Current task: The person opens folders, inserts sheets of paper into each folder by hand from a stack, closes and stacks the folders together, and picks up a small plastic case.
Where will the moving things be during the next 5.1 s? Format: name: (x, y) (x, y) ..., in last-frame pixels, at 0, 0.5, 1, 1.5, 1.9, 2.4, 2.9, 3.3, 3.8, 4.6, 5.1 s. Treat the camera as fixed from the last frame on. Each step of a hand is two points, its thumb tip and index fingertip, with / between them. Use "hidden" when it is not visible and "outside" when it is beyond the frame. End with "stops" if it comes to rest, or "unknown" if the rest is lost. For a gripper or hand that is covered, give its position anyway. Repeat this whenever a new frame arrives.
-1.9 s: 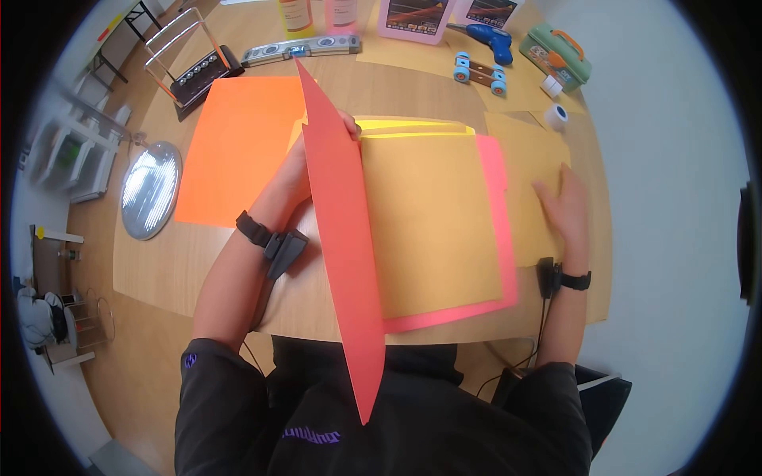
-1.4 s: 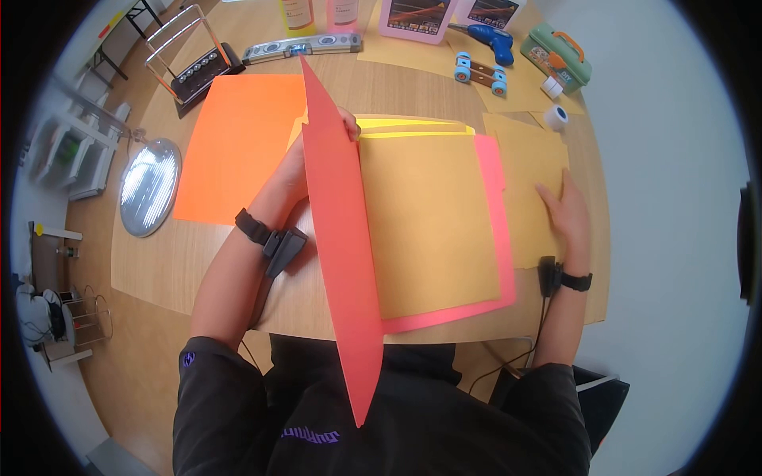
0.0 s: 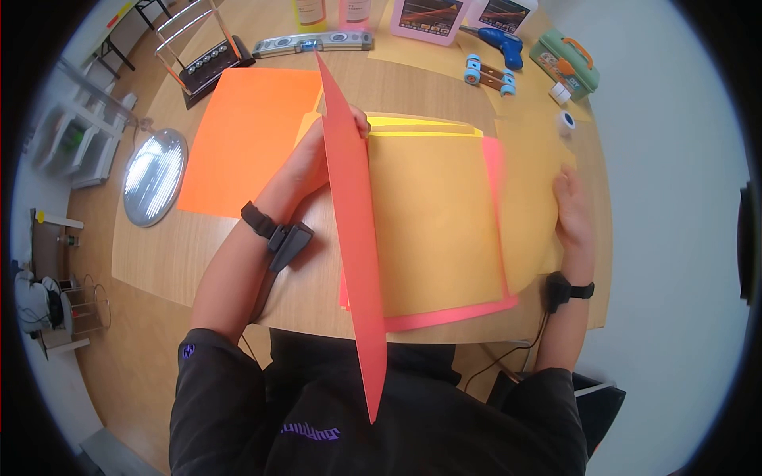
red file folder: (369, 230) (369, 231) (369, 229) (368, 231) (368, 231) (368, 232) (368, 230) (367, 229) (368, 229) (371, 233) (399, 229)
tan paper sheet: (531, 196) (471, 219) (443, 227) (437, 223) stops
tan paper sheet: hidden (532, 178) (532, 178) (532, 178) (532, 178) (532, 178) (532, 178) (538, 196) (539, 189) (573, 164) (567, 159)
left hand: (348, 118)/(364, 131) (347, 115)/(365, 131) (346, 115)/(364, 132) (347, 115)/(365, 133) (346, 115)/(364, 131) (347, 116)/(364, 132) (347, 117)/(363, 132) (347, 117)/(363, 131) (350, 117)/(365, 131) (342, 111)/(364, 129) (358, 114)/(365, 115)
right hand: (556, 173)/(547, 166) (518, 192)/(524, 199) (513, 196)/(519, 220) (503, 214)/(514, 208) (491, 222)/(503, 215) (486, 226)/(503, 223) (542, 185)/(568, 178) (537, 191)/(565, 188) (544, 193)/(577, 170) (616, 179)/(615, 172) (593, 173)/(586, 165)

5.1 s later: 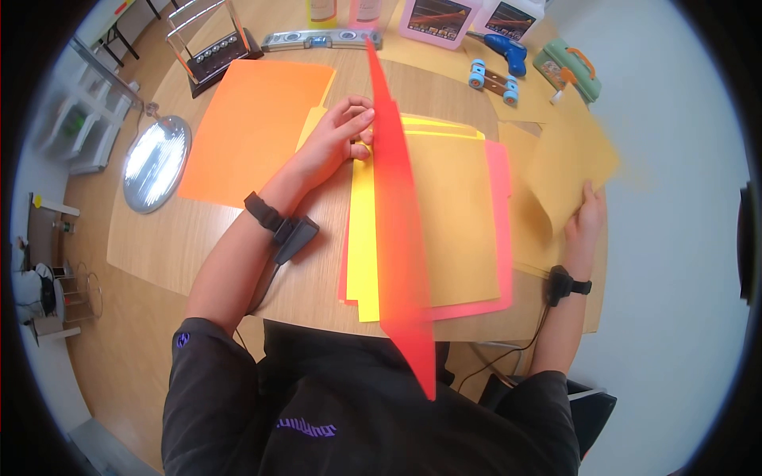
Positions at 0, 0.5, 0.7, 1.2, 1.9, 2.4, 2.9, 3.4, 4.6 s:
red file folder: (399, 226) (461, 229) (447, 224) (490, 240) stops
orange file folder: (256, 131) (256, 131) (256, 131) (256, 131) (266, 128) (273, 82) (419, 186) (417, 196) (400, 215)
tan paper sheet: (569, 161) (580, 162) (567, 166) (533, 180) (549, 208) (552, 206) (543, 202) (550, 196) (544, 185)
left hand: (366, 109)/(373, 111) (412, 225)/(429, 173) (405, 216)/(421, 167) (382, 195)/(392, 144) (249, 123)/(216, 101) (199, 75)/(211, 71) (357, 139)/(354, 90) (349, 162)/(333, 120) (328, 143)/(344, 111)
right hand: (590, 180)/(584, 172) (589, 184)/(582, 176) (590, 184)/(584, 176) (560, 175)/(554, 167) (551, 194)/(576, 182) (558, 192)/(569, 184) (560, 187)/(565, 181) (573, 181)/(579, 175) (570, 178)/(570, 173)

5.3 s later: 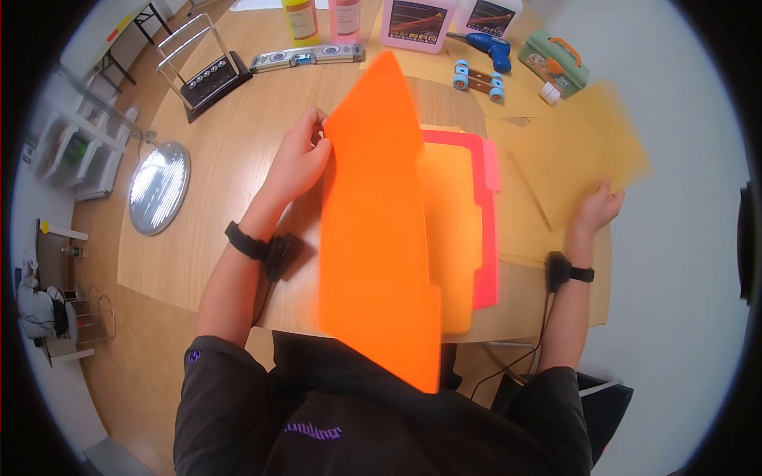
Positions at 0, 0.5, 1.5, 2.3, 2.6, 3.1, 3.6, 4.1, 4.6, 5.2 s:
orange file folder: (387, 226) (460, 205) (381, 239) (372, 241) (373, 240) (397, 236) (375, 240) (360, 238) stops
tan paper sheet: (574, 155) (538, 152) (463, 214) (440, 227) (433, 221) (433, 221) (433, 221) (433, 221) (433, 221) hidden
tan paper sheet: hidden hidden (531, 169) (531, 169) (531, 169) (525, 186) (526, 184) (570, 156) (482, 193) (417, 218)
left hand: (324, 140)/(329, 133) (348, 162)/(361, 137) (334, 123)/(343, 133) (333, 124)/(341, 133) (321, 129)/(336, 129) (333, 128)/(342, 132) (324, 119)/(335, 132) stops
right hand: (610, 177)/(608, 175) (559, 166)/(560, 162) (505, 186)/(504, 183) (483, 206)/(478, 194) (528, 176)/(540, 168) (533, 190)/(559, 171) (549, 189)/(576, 168) (605, 174)/(602, 168) (527, 171)/(525, 160) (488, 203)/(492, 172)

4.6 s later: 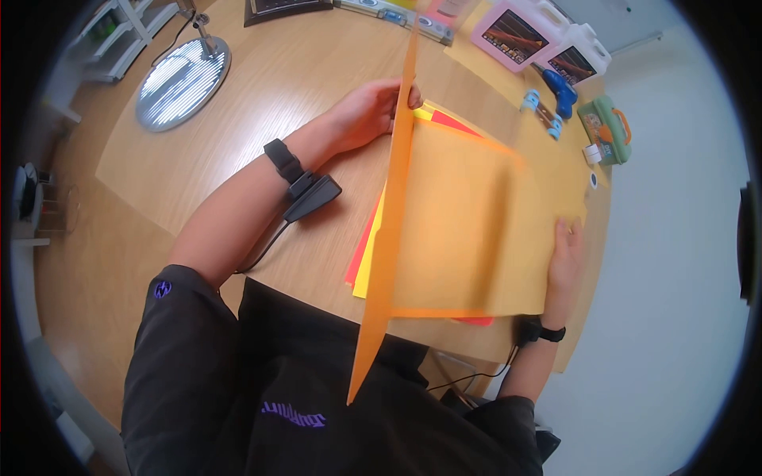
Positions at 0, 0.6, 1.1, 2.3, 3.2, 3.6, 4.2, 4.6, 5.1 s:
tan paper sheet: (539, 226) (470, 223) (465, 223) (459, 223) (459, 223) (459, 223) hidden hidden hidden
tan paper sheet: hidden (562, 217) (562, 217) (559, 227) (597, 226) (570, 216) (466, 231) (466, 223) (461, 224)
right hand: (562, 218)/(561, 207) (519, 231)/(532, 205) (522, 227)/(528, 200) (554, 234)/(581, 227) (618, 246)/(617, 239) (584, 224)/(577, 215) (526, 234)/(534, 209) (522, 227)/(530, 215) (516, 228)/(525, 211)

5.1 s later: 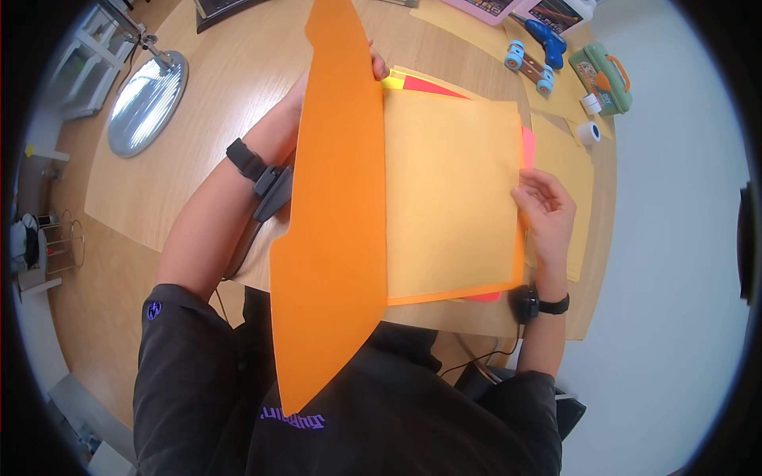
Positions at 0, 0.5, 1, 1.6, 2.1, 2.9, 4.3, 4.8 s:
tan paper sheet: (566, 173) (566, 173) (566, 173) (573, 194) (564, 188) (543, 180) (444, 199) (440, 201)
right hand: (516, 192)/(524, 173) (517, 191)/(524, 176) (559, 197)/(580, 195) (561, 197)/(581, 191) (569, 195)/(577, 190) (564, 194)/(572, 169) (496, 219)/(503, 194) (563, 191)/(595, 187)

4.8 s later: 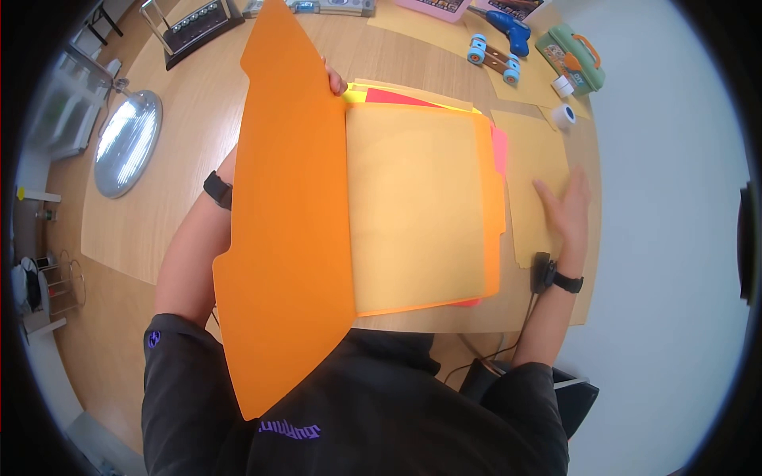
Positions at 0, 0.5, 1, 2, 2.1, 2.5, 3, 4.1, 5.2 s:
tan paper sheet: (533, 184) (536, 185) (546, 185) (532, 163) (493, 170) (426, 207) (418, 206) stops
tan paper sheet: hidden hidden hidden hidden hidden (538, 170) (538, 170) (542, 181) (553, 159)
right hand: (543, 178)/(575, 169) (536, 183)/(562, 179) (565, 181)/(582, 174) (567, 164)/(566, 154) (540, 168)/(542, 154) (487, 194)/(495, 178) (491, 193)/(520, 157) (543, 181)/(577, 164) (578, 169)/(579, 158)

